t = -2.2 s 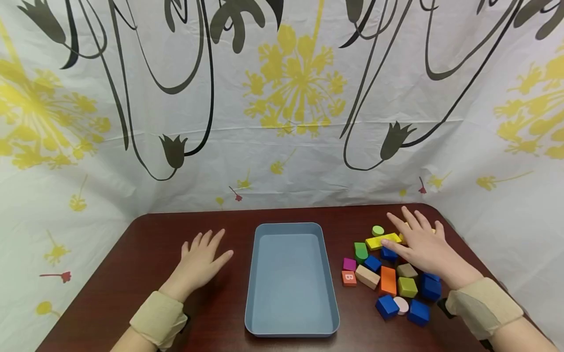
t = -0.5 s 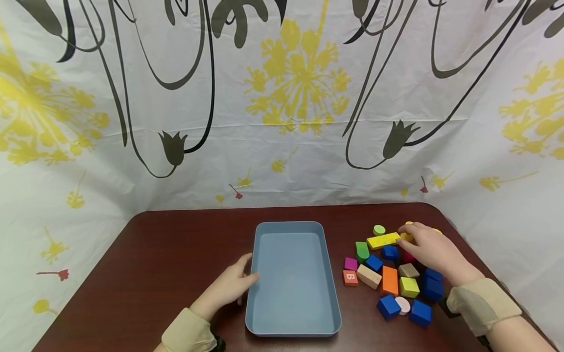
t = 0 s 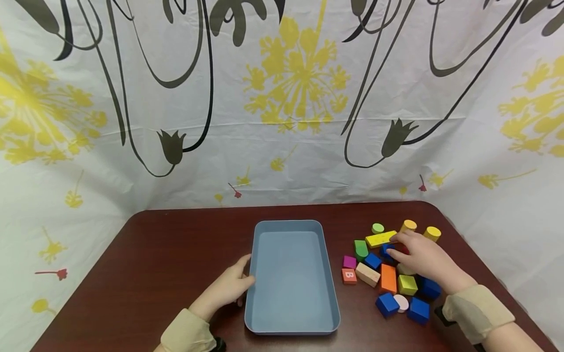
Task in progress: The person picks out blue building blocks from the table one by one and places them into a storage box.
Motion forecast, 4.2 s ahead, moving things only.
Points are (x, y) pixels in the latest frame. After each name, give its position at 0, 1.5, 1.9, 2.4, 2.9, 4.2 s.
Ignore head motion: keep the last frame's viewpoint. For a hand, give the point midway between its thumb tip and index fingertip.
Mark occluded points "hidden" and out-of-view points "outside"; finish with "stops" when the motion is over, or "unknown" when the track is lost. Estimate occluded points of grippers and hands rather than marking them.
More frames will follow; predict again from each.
blue cube block: (373, 261) (373, 261) (373, 260) (375, 258) (375, 255) (366, 234)
right hand: (394, 248) (374, 263) (373, 261) (376, 262) (380, 258) (368, 233)

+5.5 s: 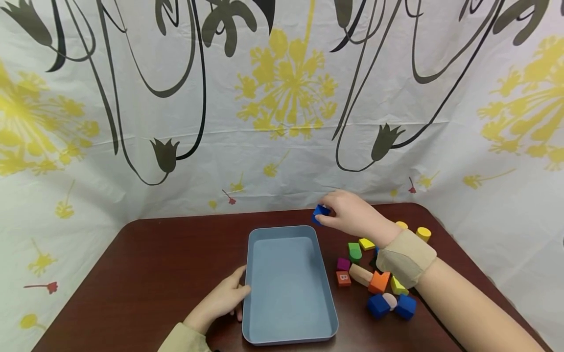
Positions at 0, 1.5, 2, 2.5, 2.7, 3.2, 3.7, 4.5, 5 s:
blue cube block: (321, 214) (280, 209) (274, 216) (273, 225) (272, 229) (271, 237) (273, 242) stops
right hand: (324, 216) (283, 210) (276, 215) (277, 225) (275, 230) (273, 237) (275, 240) stops

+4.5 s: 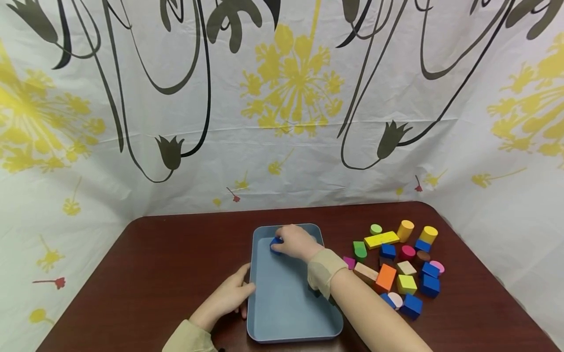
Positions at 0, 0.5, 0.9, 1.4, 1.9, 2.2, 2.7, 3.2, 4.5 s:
right hand: (278, 244) (278, 242) (278, 242) (279, 239) (280, 236) (281, 233) (290, 230) (306, 223) (350, 218)

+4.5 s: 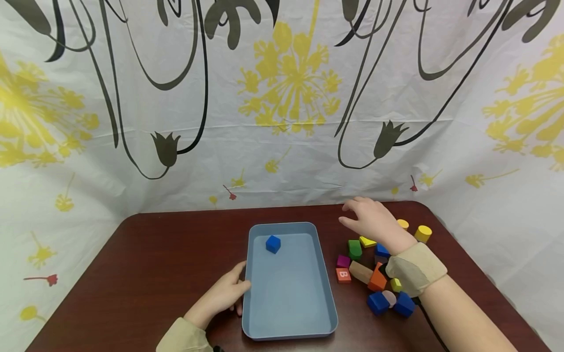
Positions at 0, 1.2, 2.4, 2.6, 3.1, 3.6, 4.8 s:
blue cube block: (382, 251) (382, 251) (382, 251) (383, 249) (383, 248) (380, 245) (356, 228)
right hand: (346, 216) (376, 231) (380, 248) (382, 249) (382, 248) (379, 243) (355, 225)

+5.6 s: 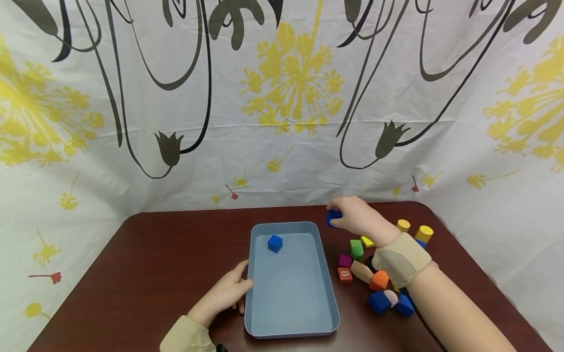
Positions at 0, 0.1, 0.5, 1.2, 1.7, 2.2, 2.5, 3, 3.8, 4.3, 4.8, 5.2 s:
blue cube block: (334, 218) (331, 217) (320, 215) (306, 227) (301, 230) (297, 235) (294, 238) (294, 241) stops
right hand: (334, 217) (331, 216) (319, 214) (306, 225) (301, 229) (297, 234) (296, 235) (295, 238) (295, 239) (294, 232) (303, 229) (320, 226)

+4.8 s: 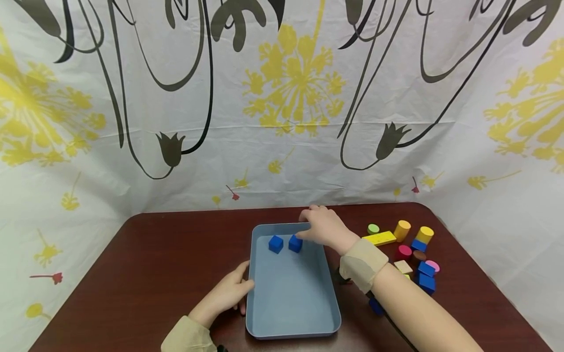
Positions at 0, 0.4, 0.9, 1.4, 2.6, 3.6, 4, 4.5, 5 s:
right hand: (304, 230) (321, 227) (349, 227) (377, 228) (414, 244) (415, 246) (414, 247) (414, 252) (414, 252)

